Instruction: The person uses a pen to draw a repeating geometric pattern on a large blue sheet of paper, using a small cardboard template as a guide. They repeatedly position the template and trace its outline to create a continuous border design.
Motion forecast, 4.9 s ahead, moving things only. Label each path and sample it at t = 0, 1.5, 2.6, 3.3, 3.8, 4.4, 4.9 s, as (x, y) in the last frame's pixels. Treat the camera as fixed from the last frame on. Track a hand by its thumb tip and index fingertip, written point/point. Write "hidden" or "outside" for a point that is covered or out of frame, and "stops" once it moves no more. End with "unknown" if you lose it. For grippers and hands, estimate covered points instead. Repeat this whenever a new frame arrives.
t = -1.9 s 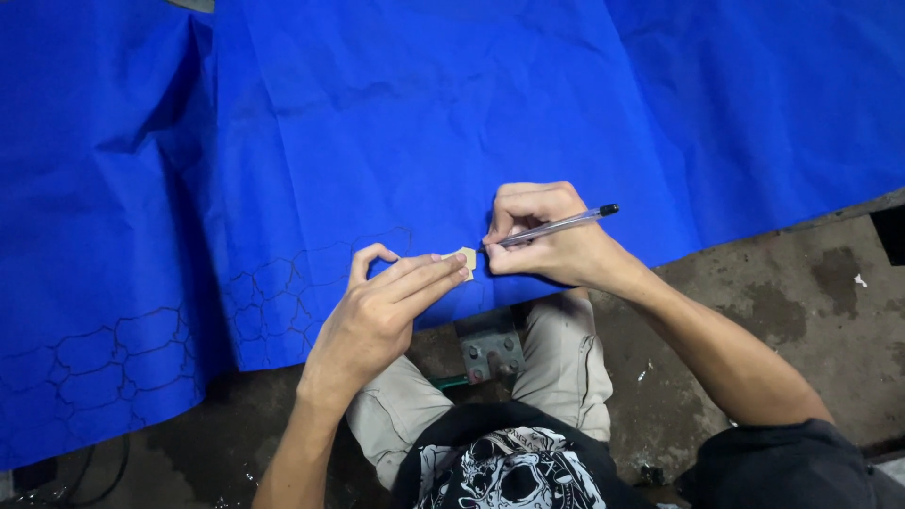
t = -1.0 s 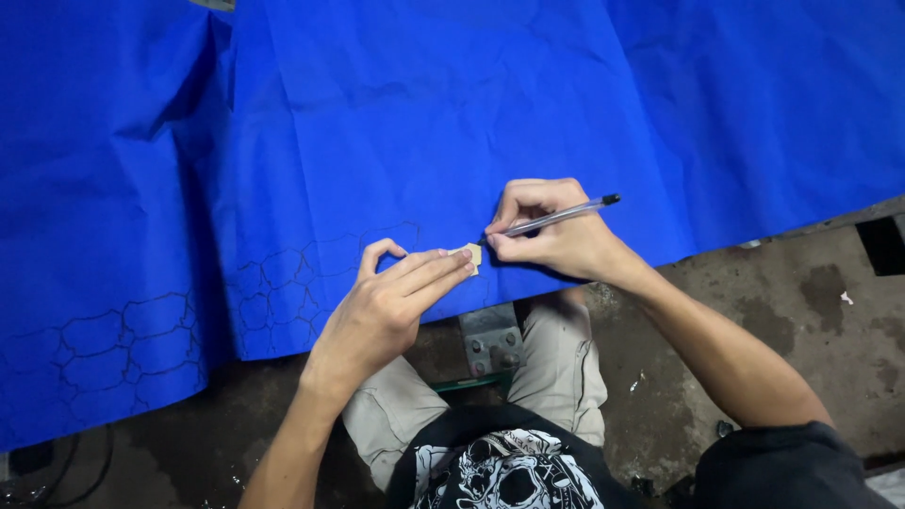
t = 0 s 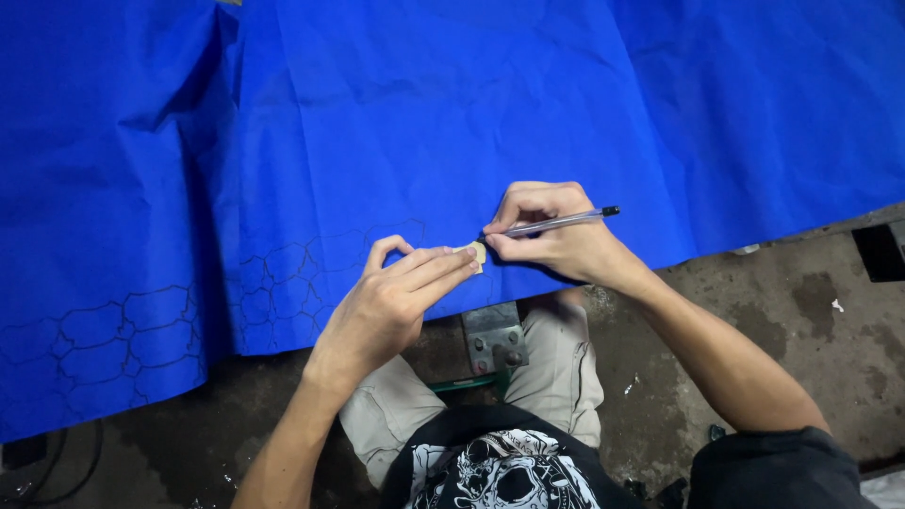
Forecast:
clear ballpoint pen with black ends: (550, 223) (498, 207) (464, 202) (468, 201) stops
small tan cardboard template: (471, 256) (447, 261) stops
left hand: (422, 275)/(479, 265) (462, 324)/(462, 273) stops
right hand: (483, 234)/(493, 239) (443, 245)/(447, 242) (423, 254)/(442, 246) (431, 255)/(437, 242) (431, 253)/(436, 240) (431, 250)/(444, 238) (431, 252)/(447, 240)

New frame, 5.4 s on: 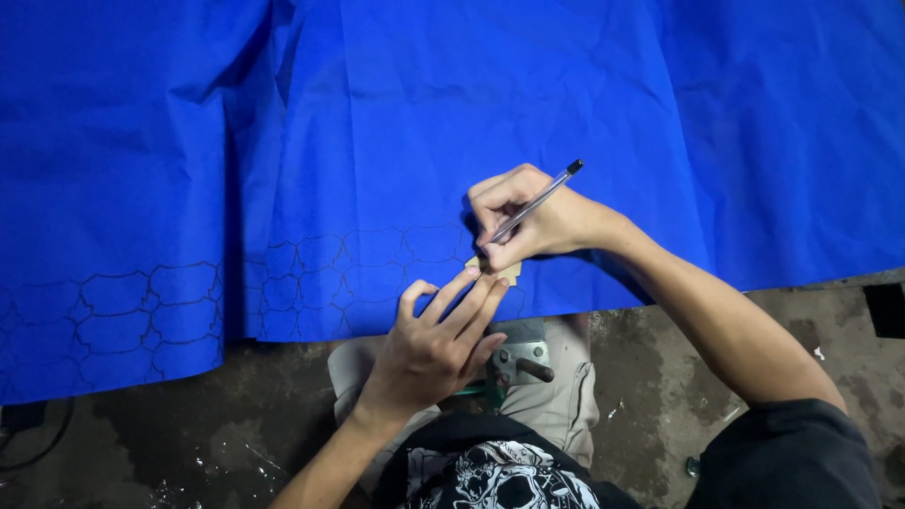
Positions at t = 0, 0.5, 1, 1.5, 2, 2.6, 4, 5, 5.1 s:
clear ballpoint pen with black ends: (530, 208) (585, 194) (553, 221) (578, 255) (606, 256) (554, 263) (539, 266) stops
left hand: (505, 336)/(507, 283) (501, 324)/(509, 276) (499, 311)/(509, 281) (495, 285)/(495, 285) (491, 275)/(476, 252) (485, 277)/(478, 256) (486, 289)/(474, 260) stops
right hand: (481, 252)/(493, 245) (504, 223)/(519, 216) (490, 248)/(494, 237) (521, 266)/(520, 259) (544, 244)/(520, 215) (479, 293)/(489, 280) (470, 296)/(487, 298) (476, 295)/(493, 300) (478, 295)/(490, 300)

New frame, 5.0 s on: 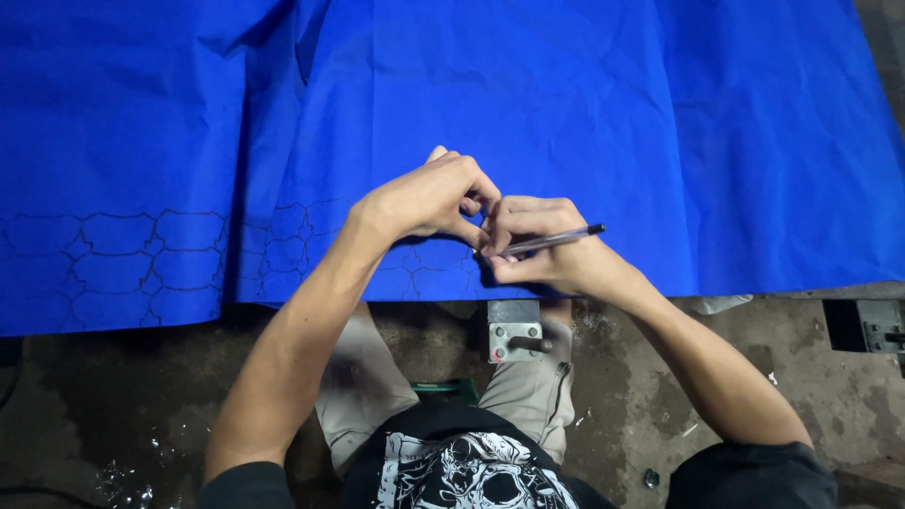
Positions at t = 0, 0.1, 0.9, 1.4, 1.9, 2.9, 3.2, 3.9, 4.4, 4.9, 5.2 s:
clear ballpoint pen with black ends: (544, 242) (543, 241) (593, 231) (587, 238) (590, 235) (539, 217) (555, 213) (643, 197) (627, 198) (615, 207) (559, 228)
left hand: (489, 261)/(474, 235) (489, 261)/(474, 235) (490, 261)/(479, 234) (493, 252)/(481, 233) (492, 252)/(482, 232) (484, 253)/(479, 234) (483, 255)/(478, 236) (486, 258)/(482, 235) (497, 260)/(504, 235) stops
right hand: (480, 260)/(496, 265) (482, 259)/(494, 264) (534, 214)/(524, 210) (523, 240)/(526, 222) (526, 240)/(530, 221) (491, 237)/(489, 232) (499, 234)/(503, 235) (587, 183)/(583, 181) (570, 186)/(567, 186) (543, 207)/(540, 210) (496, 259)/(499, 249)

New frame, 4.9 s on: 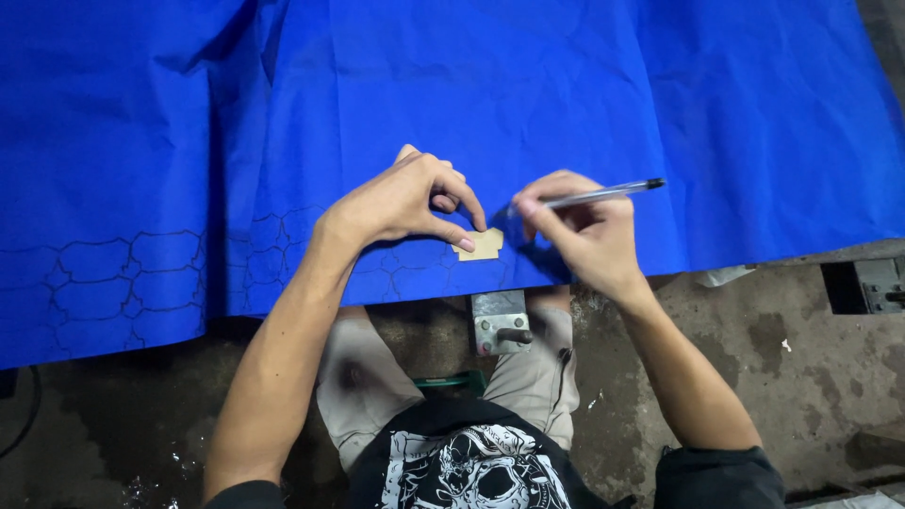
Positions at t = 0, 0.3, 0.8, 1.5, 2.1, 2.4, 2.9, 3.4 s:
clear ballpoint pen with black ends: (588, 197) (533, 223) (514, 231) (501, 222) (503, 221) (506, 225) (513, 229) (514, 235)
small tan cardboard template: (478, 245) (470, 253) stops
left hand: (472, 256)/(481, 233) (471, 256)/(481, 234) (469, 258)/(475, 236) (471, 262)/(465, 242) stops
right hand: (516, 202)/(513, 206) (472, 259)/(475, 249) (459, 257)/(462, 254) (459, 261)/(466, 258) stops

